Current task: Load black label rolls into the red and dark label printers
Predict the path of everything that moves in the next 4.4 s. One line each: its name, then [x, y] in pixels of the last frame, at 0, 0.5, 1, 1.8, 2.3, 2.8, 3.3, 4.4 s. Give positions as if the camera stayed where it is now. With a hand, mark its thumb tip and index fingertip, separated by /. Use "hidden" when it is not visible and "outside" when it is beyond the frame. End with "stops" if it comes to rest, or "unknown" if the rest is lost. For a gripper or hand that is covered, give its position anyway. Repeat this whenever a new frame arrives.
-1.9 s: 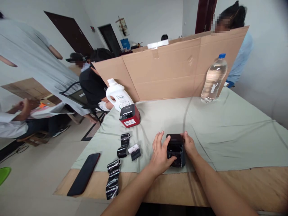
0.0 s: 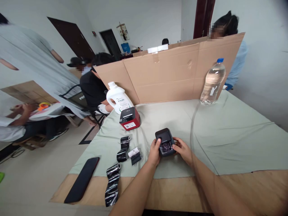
dark label printer: [166, 143] [205, 115] [217, 113] stops
red label printer: [130, 119] [130, 119] [130, 119] [140, 120] [148, 120] [174, 143] stops
left hand: [159, 138]/[162, 138] [172, 147]/[170, 146] [172, 148]/[171, 147] unknown
right hand: [172, 144]/[171, 139] [208, 113]/[207, 115] [221, 117]/[223, 116] [174, 143]/[172, 144] [176, 140]/[175, 135] [187, 137]/[184, 129] [187, 134]/[182, 129] [178, 149]/[184, 129]

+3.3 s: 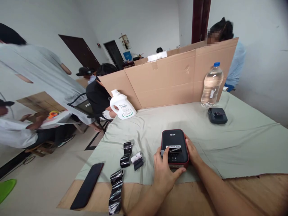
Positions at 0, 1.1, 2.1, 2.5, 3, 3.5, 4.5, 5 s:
black label roll: [128, 146] [128, 146] [128, 146] [128, 146] [128, 146] [128, 146] [174, 147] [174, 146]
black label roll: hidden hidden [174, 144] [172, 143] [115, 151] [112, 156] stops
left hand: [181, 167]/[169, 148] [165, 152]/[161, 133] [175, 148]/[175, 143] [173, 147]/[175, 138] [119, 154]/[121, 148] [118, 151]/[121, 142] [173, 149]/[178, 143] [174, 144]/[178, 144]
right hand: [188, 138]/[183, 133] [179, 154]/[184, 134] [184, 150]/[182, 136] [184, 150]/[182, 136] [183, 149]/[181, 137] [183, 149]/[180, 138] [183, 149]/[180, 139] [182, 150]/[177, 146]

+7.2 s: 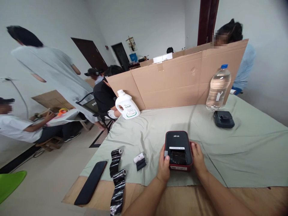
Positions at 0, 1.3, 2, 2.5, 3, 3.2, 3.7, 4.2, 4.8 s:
dark label printer: [224, 119] [224, 119] [225, 118] [214, 118] [167, 147] [170, 151] [173, 152] [175, 151] [180, 155]
red label printer: [178, 151] [138, 121] stops
left hand: [167, 155]/[165, 144] [128, 122]/[132, 121] [173, 147]/[175, 150] [175, 148]/[176, 149] [168, 148]/[162, 137] [172, 152]/[165, 138] [167, 145]/[168, 137] [169, 146]/[169, 138] [173, 150]/[175, 142]
right hand: [194, 144]/[190, 143] [179, 149]/[177, 148] [205, 125]/[208, 120] [210, 121]/[218, 116] [172, 159]/[174, 148] [177, 149]/[181, 138] [175, 155]/[183, 137] [179, 152]/[183, 136] [189, 140]/[187, 145]

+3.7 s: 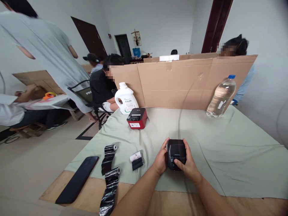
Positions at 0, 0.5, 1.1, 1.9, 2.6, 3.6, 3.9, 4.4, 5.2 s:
dark label printer: [176, 154] [178, 154] [182, 159] [178, 164] stops
black label roll: hidden hidden [182, 154] [178, 157] [177, 159] [128, 171] [130, 174] stops
white roll with black label strip: [136, 160] [136, 160] [136, 160] [136, 160] [136, 160] [136, 160] [140, 159] [176, 159] [176, 160]
left hand: [168, 147]/[169, 138] [170, 148]/[169, 139] [175, 152]/[176, 144] [173, 152]/[172, 151] [180, 159]/[180, 160] [134, 162]/[134, 160] [138, 159]/[139, 153] [178, 161]/[177, 154] [171, 153]/[174, 153]
right hand: [176, 158]/[184, 140] [181, 155]/[184, 139] [191, 144]/[188, 148] [183, 147]/[184, 156] [183, 147]/[184, 155] [183, 148]/[185, 155] [183, 147]/[185, 155] [179, 157]/[179, 146] [177, 167]/[178, 166]

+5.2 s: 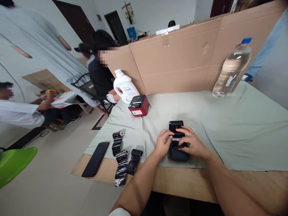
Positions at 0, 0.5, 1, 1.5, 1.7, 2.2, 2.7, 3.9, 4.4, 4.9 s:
dark label printer: [178, 146] [178, 146] [179, 145] [179, 146] [179, 146] [178, 152] [178, 151] [222, 108] [225, 108] [225, 108]
left hand: [172, 136]/[175, 135] [179, 148]/[178, 145] [183, 155]/[181, 152] [184, 156]/[180, 157] [182, 153]/[180, 156] [178, 148]/[176, 135] [177, 146]/[175, 134] [175, 139]/[174, 138] [180, 146]/[179, 142] [146, 107]/[133, 104]
right hand: [179, 148]/[180, 147] [180, 144]/[181, 146] [190, 129]/[184, 123] [180, 137]/[180, 130] [179, 141]/[180, 132] [178, 149]/[177, 134] [179, 146]/[177, 132] [227, 102]/[226, 105] [189, 127]/[188, 126] [185, 131]/[183, 132]

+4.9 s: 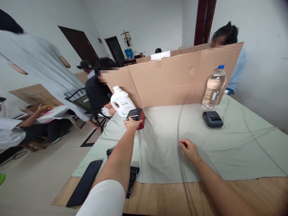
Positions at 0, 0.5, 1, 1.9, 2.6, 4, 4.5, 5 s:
red label printer: [136, 119] [163, 135] [172, 145] stops
black label roll: hidden hidden hidden hidden hidden [168, 136] [126, 149] [110, 145]
left hand: [142, 120]/[130, 118] [167, 142]/[155, 131] [183, 158]/[167, 146] [162, 148]/[166, 135] [163, 147]/[161, 130] [169, 140]/[170, 134] [124, 152]/[130, 144] [111, 146]/[112, 139]
right hand: [181, 143]/[179, 144] [178, 148]/[178, 137] [183, 145]/[182, 135] [179, 152]/[175, 151] [178, 152]/[176, 145] [182, 153]/[180, 140] stops

